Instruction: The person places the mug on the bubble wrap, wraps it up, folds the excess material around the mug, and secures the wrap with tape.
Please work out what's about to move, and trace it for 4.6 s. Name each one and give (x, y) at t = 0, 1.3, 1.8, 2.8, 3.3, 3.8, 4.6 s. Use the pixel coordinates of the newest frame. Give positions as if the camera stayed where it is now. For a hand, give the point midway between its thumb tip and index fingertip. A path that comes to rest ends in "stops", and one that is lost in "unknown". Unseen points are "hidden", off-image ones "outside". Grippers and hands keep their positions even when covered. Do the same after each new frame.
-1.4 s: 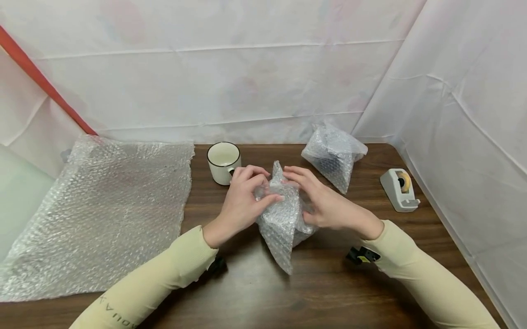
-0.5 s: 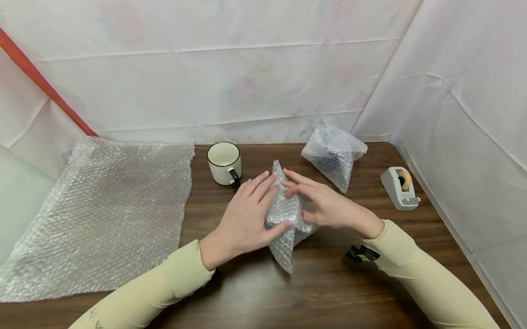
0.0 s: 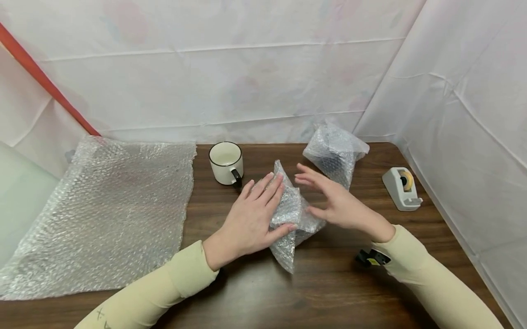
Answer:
strip of clear tape: hidden hidden hidden (419, 202) (413, 208) (409, 217) (320, 203)
right hand: (296, 193) (405, 192) (408, 193) (415, 214) (408, 217) (409, 226) (316, 198)

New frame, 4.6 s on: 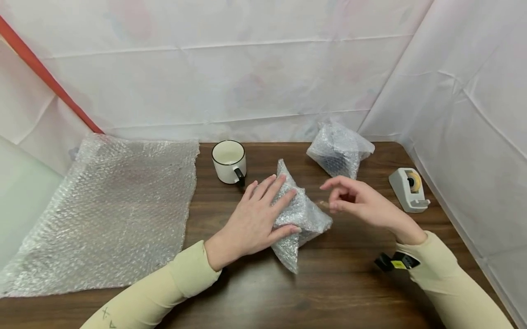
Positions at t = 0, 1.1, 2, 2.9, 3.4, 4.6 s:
bubble-wrapped mug bundle: (292, 214) (293, 214) (293, 214) (293, 213) (291, 214) (283, 210)
strip of clear tape: (324, 204) (304, 196) (305, 195) (292, 194) hidden hidden
left hand: (290, 211) (289, 210) (289, 210) (288, 206) (283, 207) (273, 227)
right hand: (320, 198) (299, 196) (303, 197) (289, 193) (294, 194) (287, 216)

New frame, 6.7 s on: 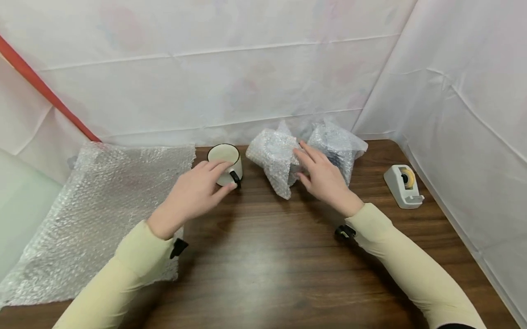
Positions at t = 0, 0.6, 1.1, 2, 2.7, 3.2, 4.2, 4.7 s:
bubble wrap sheet: (110, 222) (114, 219) (128, 225) (217, 251) (248, 259) (266, 259) stops
left hand: (226, 174) (151, 198) (159, 208) (204, 233) (236, 243) (241, 228) (236, 181) (229, 182)
right hand: (290, 161) (316, 191) (311, 199) (295, 209) (284, 238) (303, 234) stops

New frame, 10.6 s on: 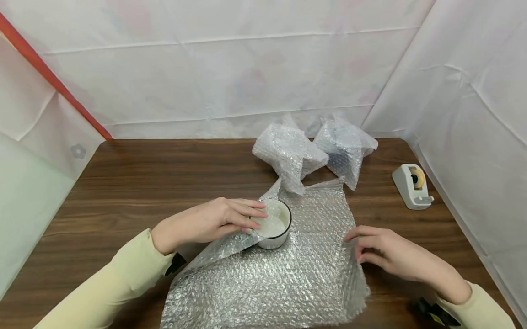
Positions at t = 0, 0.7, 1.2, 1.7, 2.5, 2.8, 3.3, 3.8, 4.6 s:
bubble wrap sheet: (273, 256) (259, 251) (260, 250) (259, 250) (260, 248) (260, 246) (270, 243) (273, 242) (267, 242)
left hand: (247, 231) (247, 232) (248, 218) (251, 232) (252, 233) (250, 229) (256, 237) (262, 241) (265, 241)
right hand: (352, 263) (301, 227) (283, 231) (306, 208) (323, 191) (332, 204) (343, 233) (348, 255) (313, 221)

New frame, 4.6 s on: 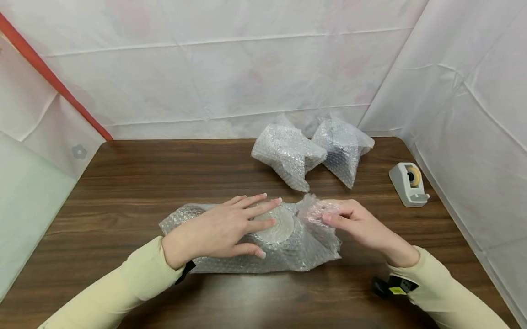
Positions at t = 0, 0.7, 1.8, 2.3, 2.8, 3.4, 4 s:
bubble wrap sheet: (265, 239) (269, 240) (260, 237) (258, 237) (252, 238) stops
left hand: (263, 238) (281, 241) (279, 241) (285, 235) (289, 231) (264, 247) (192, 206)
right hand: (311, 218) (337, 224) (302, 216) (298, 230) (294, 241) (281, 240) (277, 241)

